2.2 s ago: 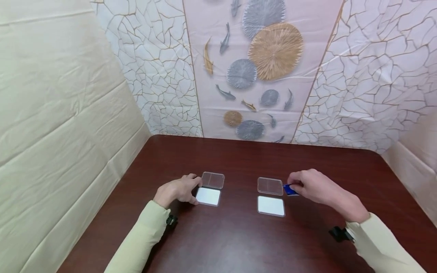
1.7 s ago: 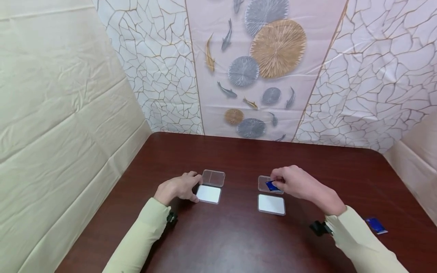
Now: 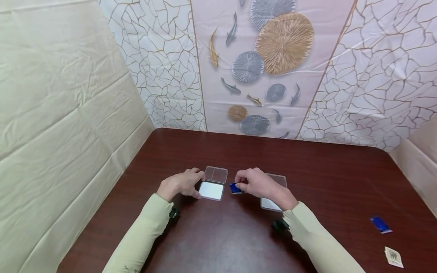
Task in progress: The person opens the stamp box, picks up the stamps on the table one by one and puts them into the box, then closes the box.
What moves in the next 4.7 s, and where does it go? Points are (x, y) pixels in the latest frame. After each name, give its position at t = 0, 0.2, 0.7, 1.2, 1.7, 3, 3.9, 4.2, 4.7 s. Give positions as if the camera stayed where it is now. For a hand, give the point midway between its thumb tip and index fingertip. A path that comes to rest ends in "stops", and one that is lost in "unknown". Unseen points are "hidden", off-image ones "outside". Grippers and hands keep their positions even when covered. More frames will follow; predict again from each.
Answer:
blue stamp: (236, 188) (233, 188) (223, 191) (217, 191) (211, 189) (206, 188) stops
right hand: (239, 185) (237, 185) (229, 189) (223, 190) (218, 187) (215, 187) (218, 185) (222, 185) (230, 187)

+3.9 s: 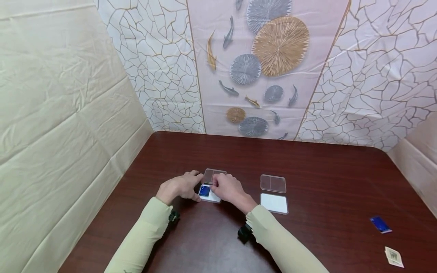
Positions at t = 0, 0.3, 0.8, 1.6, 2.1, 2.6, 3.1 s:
right hand: (217, 187) (221, 187) (229, 188) (250, 189) (269, 192) (287, 194) (302, 193)

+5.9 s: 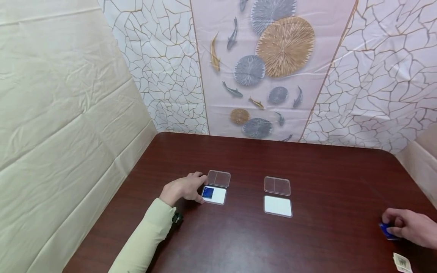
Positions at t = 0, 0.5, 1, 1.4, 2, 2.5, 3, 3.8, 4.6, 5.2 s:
blue stamp: hidden hidden (384, 228) (380, 223) (366, 212) (353, 204) (338, 195) (313, 185) (288, 183) (267, 184)

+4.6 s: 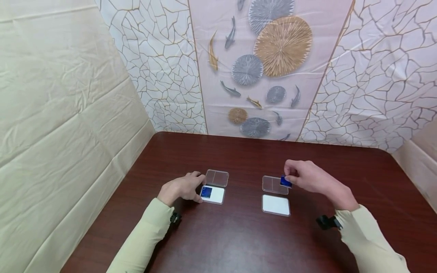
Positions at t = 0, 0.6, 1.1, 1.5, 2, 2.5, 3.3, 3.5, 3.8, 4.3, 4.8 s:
blue stamp: (286, 182) (265, 183) (249, 187) (240, 188) (230, 190) (222, 193) (217, 195) stops
right hand: (290, 177) (269, 178) (252, 183) (243, 184) (232, 186) (227, 188) (222, 189) stops

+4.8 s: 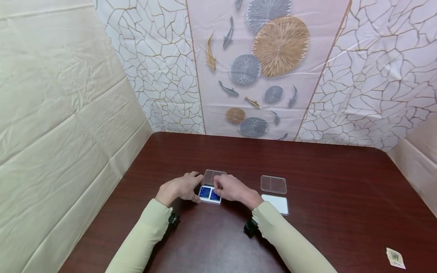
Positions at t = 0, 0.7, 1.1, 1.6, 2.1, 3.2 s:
left hand: (208, 191) (207, 192) (207, 193) (213, 188) (232, 190) (257, 192)
right hand: (220, 189) (229, 190) (237, 191) (256, 195) (275, 199) (323, 207)

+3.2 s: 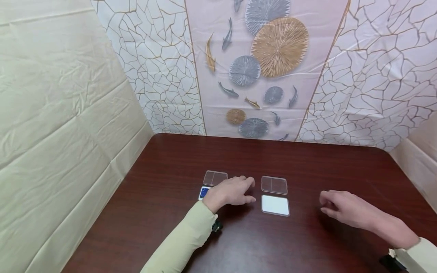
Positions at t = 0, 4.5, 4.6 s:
left hand: (257, 193) (268, 204) (268, 203)

